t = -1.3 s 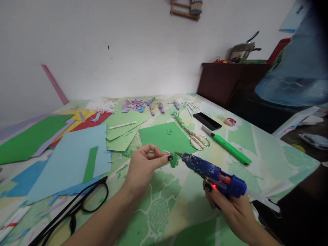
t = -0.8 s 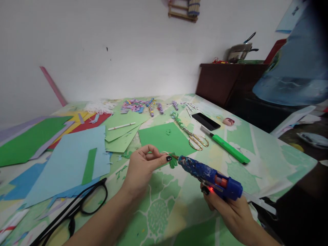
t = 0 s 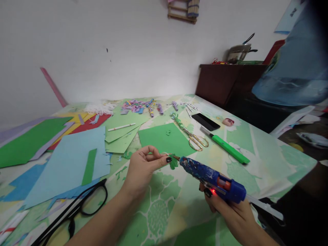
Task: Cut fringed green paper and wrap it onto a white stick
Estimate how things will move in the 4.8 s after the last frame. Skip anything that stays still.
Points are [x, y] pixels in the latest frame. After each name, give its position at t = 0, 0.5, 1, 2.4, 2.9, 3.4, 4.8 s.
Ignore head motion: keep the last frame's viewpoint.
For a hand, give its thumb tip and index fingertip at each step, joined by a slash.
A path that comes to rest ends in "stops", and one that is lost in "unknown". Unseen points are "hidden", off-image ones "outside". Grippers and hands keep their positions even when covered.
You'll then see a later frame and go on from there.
blue hot glue gun: hidden [212, 180] hidden hidden hidden hidden [252, 149]
left hand: [172, 157]/[159, 158] [173, 158]/[159, 158] [173, 157]/[160, 158] [171, 159]/[158, 158] [173, 158]/[159, 153] [172, 157]/[159, 151] [169, 156]/[156, 155]

